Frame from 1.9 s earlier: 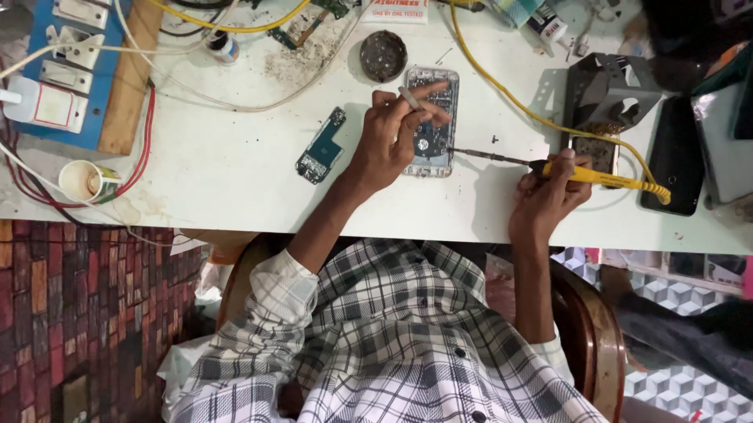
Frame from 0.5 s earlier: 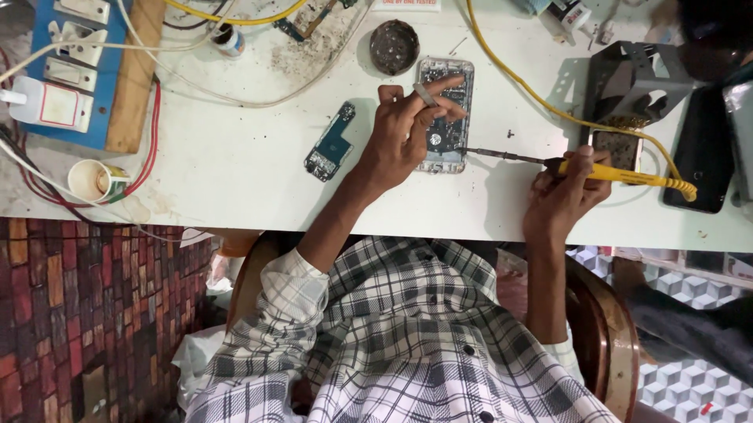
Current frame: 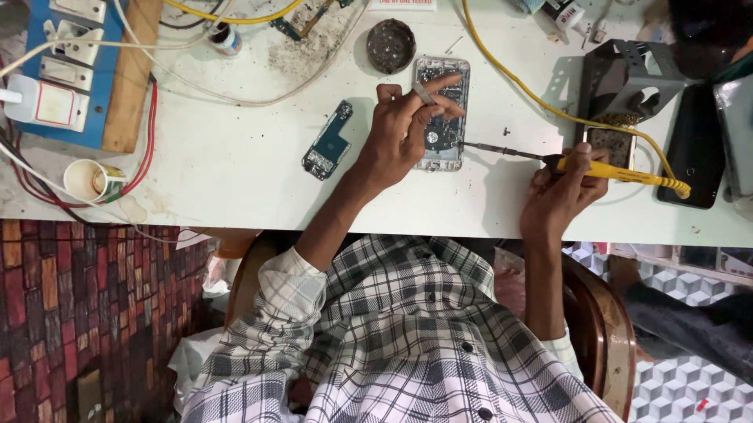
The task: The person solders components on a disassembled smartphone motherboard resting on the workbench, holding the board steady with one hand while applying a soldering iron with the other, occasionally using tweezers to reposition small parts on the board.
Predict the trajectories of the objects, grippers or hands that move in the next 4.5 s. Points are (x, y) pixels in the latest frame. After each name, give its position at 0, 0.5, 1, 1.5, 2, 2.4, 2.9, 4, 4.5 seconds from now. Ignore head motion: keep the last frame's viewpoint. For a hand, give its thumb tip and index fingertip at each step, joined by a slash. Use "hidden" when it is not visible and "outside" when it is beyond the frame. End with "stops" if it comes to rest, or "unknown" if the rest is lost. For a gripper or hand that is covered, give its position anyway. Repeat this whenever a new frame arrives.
yellow soldering iron: (573, 166) (572, 165) (572, 164) (571, 163) (573, 162) (570, 163) (573, 165) (579, 170) (587, 175)
metal tweezers: (427, 99) (428, 98) (427, 95) (430, 97) (431, 96) (427, 96) (427, 94) (379, 120) (424, 131)
left hand: (430, 107)/(459, 79) (429, 109)/(455, 82) (420, 110)/(451, 79) (431, 101)/(459, 78) (420, 117)/(451, 89) (419, 111)/(453, 73) (418, 110)/(452, 78) (387, 122)/(392, 84) (445, 134)/(447, 118)
right hand: (588, 144)/(575, 166) (588, 146)/(574, 165) (584, 143)/(576, 159) (585, 145)/(576, 157) (585, 145)/(577, 156) (583, 147)/(577, 159) (587, 143)/(573, 163) (599, 150)/(580, 163) (617, 167)/(591, 173)

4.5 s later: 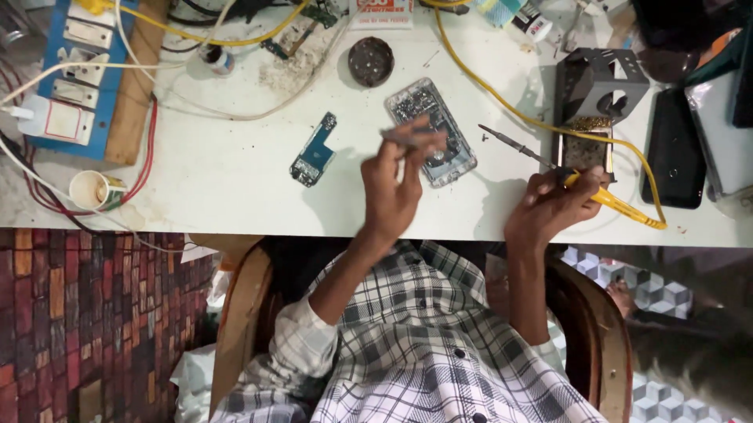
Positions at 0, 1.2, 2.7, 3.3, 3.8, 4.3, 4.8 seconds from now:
yellow soldering iron: (573, 180) (573, 183) (572, 181) (567, 179) (557, 181) stops
opened smartphone with exposed motherboard: (431, 133) (408, 147) (412, 140) stops
metal tweezers: (408, 140) (400, 175) (403, 209) (386, 118) (340, 101) (364, 117) (391, 115)
left hand: (428, 142)/(430, 127) (416, 179)/(394, 135) (418, 201)/(470, 201) (387, 118)/(415, 112) (342, 97)/(364, 97) (370, 117)/(387, 105) (388, 108)/(407, 104)
right hand: (600, 170)/(577, 177) (598, 173)/(577, 176) (600, 171)/(575, 175) (598, 170)/(570, 174) (575, 161)/(558, 178) (566, 159)/(552, 176) (575, 158)/(553, 171)

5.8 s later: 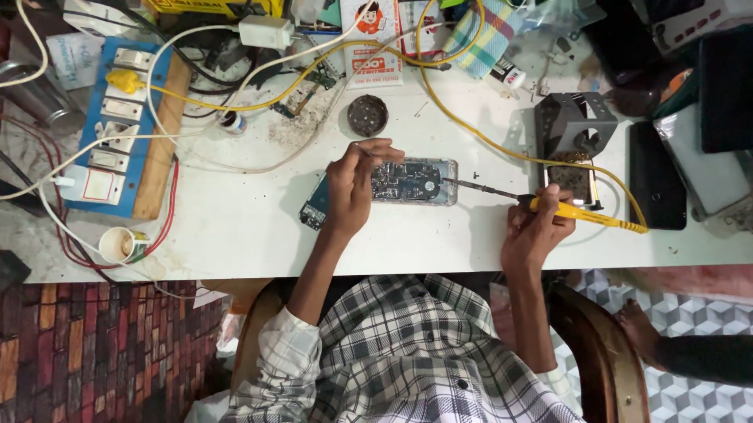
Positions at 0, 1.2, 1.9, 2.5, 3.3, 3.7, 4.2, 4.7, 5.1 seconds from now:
left hand: (374, 152)/(387, 144) (389, 164)/(397, 155) (389, 162)/(397, 161) (393, 160)/(404, 153) (383, 163)/(401, 156) (381, 158)/(401, 155) (378, 166)/(390, 148) (385, 161)/(397, 150) (385, 161)/(381, 128)

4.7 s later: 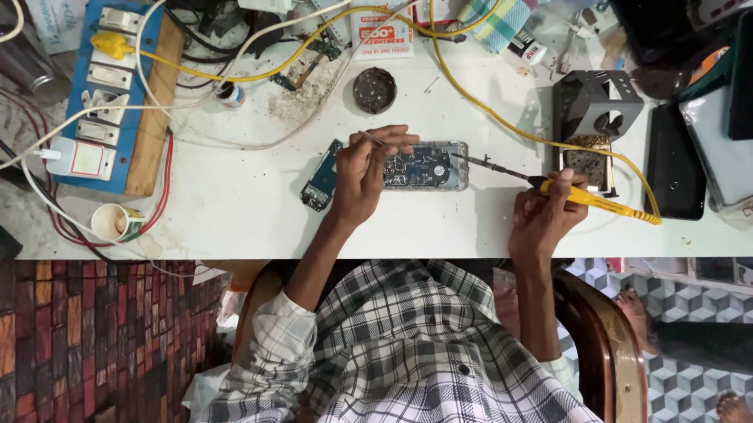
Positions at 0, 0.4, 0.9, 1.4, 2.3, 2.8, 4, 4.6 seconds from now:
left hand: (390, 141)/(404, 128) (390, 140)/(388, 104) (379, 136)/(397, 123) (381, 144)/(399, 136) (388, 145)/(399, 142) (387, 150)/(400, 138) (388, 147)/(402, 132) (397, 154)/(412, 148)

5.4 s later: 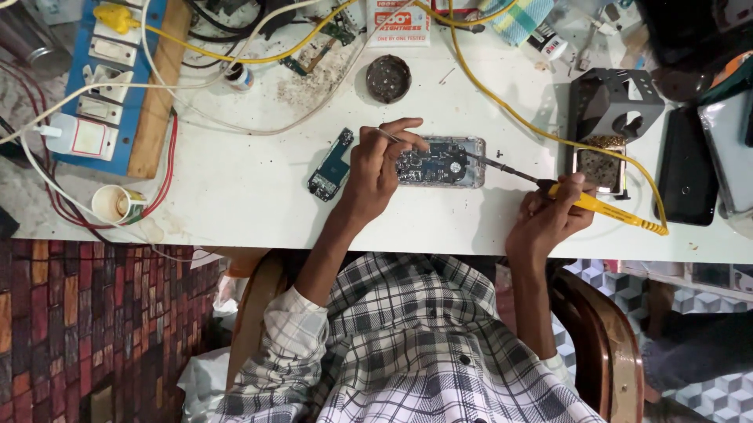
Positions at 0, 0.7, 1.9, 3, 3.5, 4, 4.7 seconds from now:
left hand: (401, 139)/(403, 147) (404, 147)/(417, 141) (406, 145)/(424, 145) (407, 144)/(418, 140) (406, 138)/(417, 131) (408, 142)/(422, 118) (413, 144)/(422, 113)
right hand: (581, 177)/(560, 189) (574, 176)/(562, 191) (581, 175)/(564, 192) (574, 175)/(558, 191) (572, 177)/(560, 187) (576, 178)/(565, 189) (598, 189)/(577, 190)

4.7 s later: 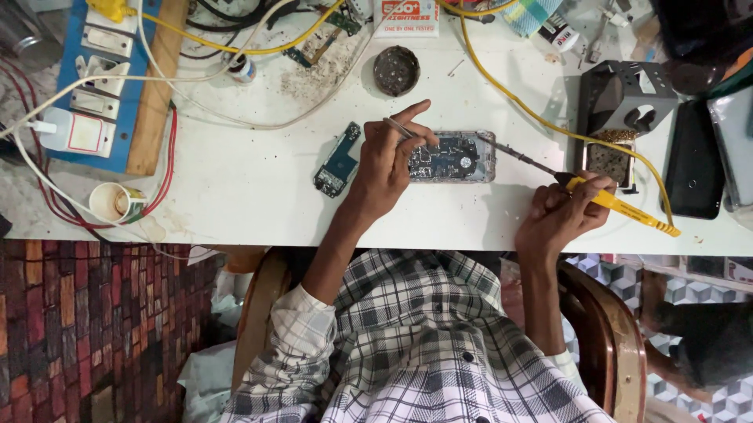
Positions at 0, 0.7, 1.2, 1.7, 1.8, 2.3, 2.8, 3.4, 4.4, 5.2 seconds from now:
yellow soldering iron: (579, 184) (572, 180) (565, 178) (559, 183) (558, 183) (549, 182) (548, 183) (552, 186) (547, 182) (547, 179)
left hand: (418, 138)/(429, 106) (405, 128)/(422, 110) (405, 131)/(418, 124) (406, 137)/(414, 138) (410, 134)/(417, 111) (399, 134)/(414, 130) (404, 141)/(416, 143) (408, 144)/(417, 140) (406, 131)/(421, 108) (407, 131)/(421, 111)
right hand: (604, 184)/(582, 184) (591, 172)/(572, 176) (581, 165)/(565, 173) (558, 166)/(549, 181) (554, 167)/(547, 180) (545, 166)/(537, 178) (543, 167)/(537, 183) (561, 172)/(545, 183) (548, 164)/(537, 178) (547, 163)/(536, 176)

